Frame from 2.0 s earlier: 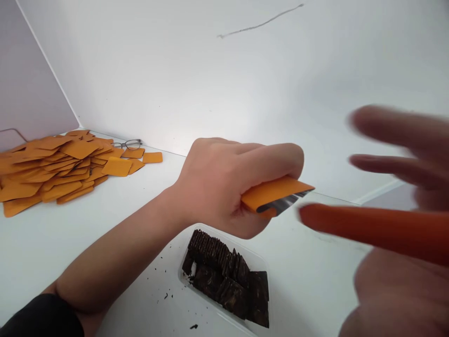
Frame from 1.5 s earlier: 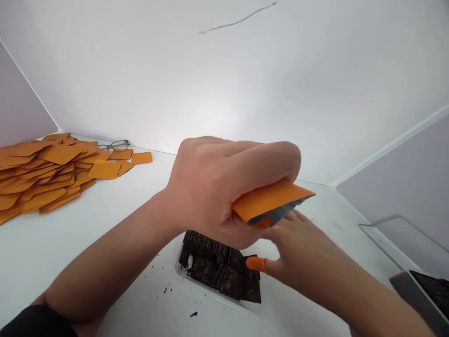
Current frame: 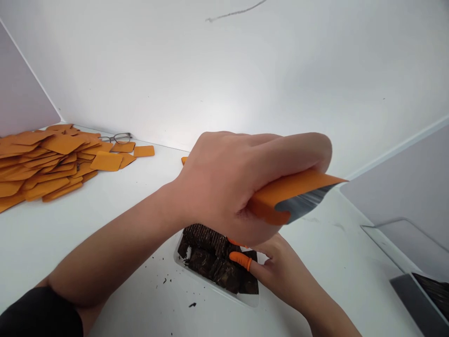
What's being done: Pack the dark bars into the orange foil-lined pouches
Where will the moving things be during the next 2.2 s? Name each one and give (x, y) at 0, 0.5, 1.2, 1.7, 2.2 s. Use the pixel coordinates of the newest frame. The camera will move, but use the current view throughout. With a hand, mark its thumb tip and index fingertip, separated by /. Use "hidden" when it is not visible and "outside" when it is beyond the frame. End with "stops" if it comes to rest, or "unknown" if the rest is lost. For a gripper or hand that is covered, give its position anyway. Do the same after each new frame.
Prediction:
orange foil-lined pouch: (293, 196) (294, 197) (284, 173) (296, 174) (247, 136)
dark flat bar: hidden hidden (236, 249) (317, 210) (254, 214)
left hand: (263, 181)/(285, 190) (257, 186)/(287, 190) (255, 172)/(280, 171) (278, 159)/(296, 167) (243, 145)/(258, 133)
right hand: (236, 249)/(231, 248) (237, 247)/(235, 247) (244, 248)/(239, 248) (336, 206)/(332, 207) (258, 203)/(255, 212)

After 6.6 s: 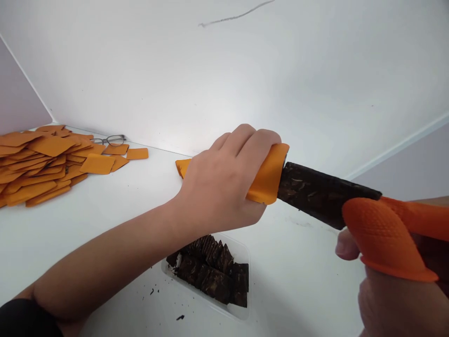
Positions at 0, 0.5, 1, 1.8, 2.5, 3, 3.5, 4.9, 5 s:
orange foil-lined pouch: (268, 174) (274, 186) (287, 195) (263, 175) (277, 182) (275, 180) (277, 177) (68, 119) hidden
left hand: (246, 177)/(275, 153) (255, 185)/(283, 166) (261, 195)/(293, 172) (256, 182)/(269, 161) (293, 183)/(297, 192) (303, 180)/(300, 189) (281, 181)/(275, 189) (81, 120)/(81, 129) (94, 146)/(88, 148)

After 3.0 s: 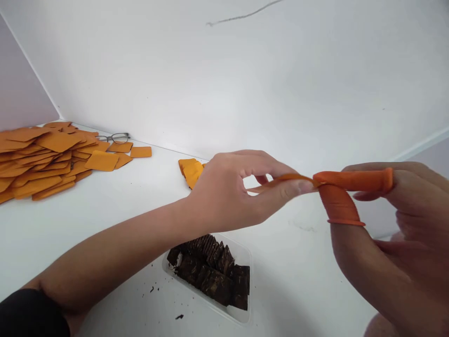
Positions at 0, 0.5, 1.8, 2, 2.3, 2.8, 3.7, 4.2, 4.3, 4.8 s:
orange foil-lined pouch: (282, 182) (284, 179) (75, 115) hidden hidden hidden hidden hidden hidden hidden
small stack of orange pouches: (192, 172) (192, 172) (192, 172) (192, 172) (192, 172) (200, 180) (202, 176) (208, 179) stops
left hand: (313, 183)/(309, 192) (289, 183)/(282, 191) (87, 116)/(87, 125) (99, 142)/(93, 145) (177, 188)/(180, 182) (205, 181)/(191, 156) (207, 184)/(207, 163) (210, 191)/(211, 173) stops
right hand: (331, 190)/(322, 182) (314, 183)/(305, 175) unknown

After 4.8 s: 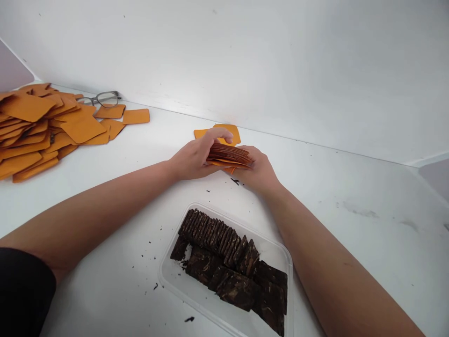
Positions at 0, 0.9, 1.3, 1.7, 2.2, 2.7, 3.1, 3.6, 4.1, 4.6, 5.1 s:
left hand: (228, 165)/(230, 140) (233, 162)/(228, 130) (228, 158)/(238, 133) (225, 159)/(221, 147) (230, 165)/(233, 148) (232, 165)/(236, 144) (233, 166)/(233, 142) (230, 166)/(230, 133) (225, 161)/(231, 134) (225, 161)/(230, 139) (225, 160)/(230, 141)
right hand: (219, 165)/(227, 164) (217, 161)/(226, 153) (218, 162)/(230, 142) (221, 164)/(233, 133) (218, 164)/(230, 133) (219, 161)/(230, 133) (220, 161)/(232, 134) (220, 164)/(230, 137) (221, 165)/(231, 138) (224, 166)/(230, 140) (227, 160)/(234, 137)

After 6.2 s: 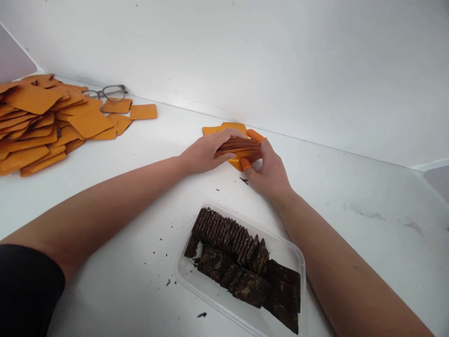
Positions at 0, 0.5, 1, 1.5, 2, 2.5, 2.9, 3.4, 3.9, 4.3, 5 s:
small stack of orange pouches: (238, 149) (234, 136) (235, 148) (231, 151) (244, 148) stops
orange foil-lined pouch: hidden (250, 146) (269, 142) (259, 143) (301, 116) hidden hidden hidden hidden hidden hidden
left hand: (233, 154)/(241, 141) (233, 144)/(234, 124) (233, 150)/(230, 128) (227, 142)/(228, 129) (261, 139)/(252, 94) unknown
right hand: (243, 162)/(247, 133) (250, 153)/(269, 121) (273, 145)/(273, 138) (264, 145)/(269, 141) (305, 115)/(276, 123) unknown

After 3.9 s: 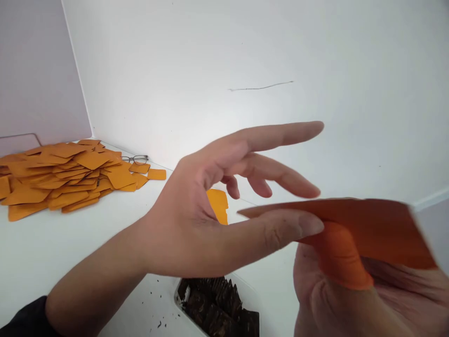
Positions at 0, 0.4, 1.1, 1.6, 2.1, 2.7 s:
orange foil-lined pouch: (344, 227) (360, 241) (316, 238) (296, 237) (269, 206) (288, 215)
right hand: (301, 221)/(311, 220) (333, 226)/(320, 219) unknown

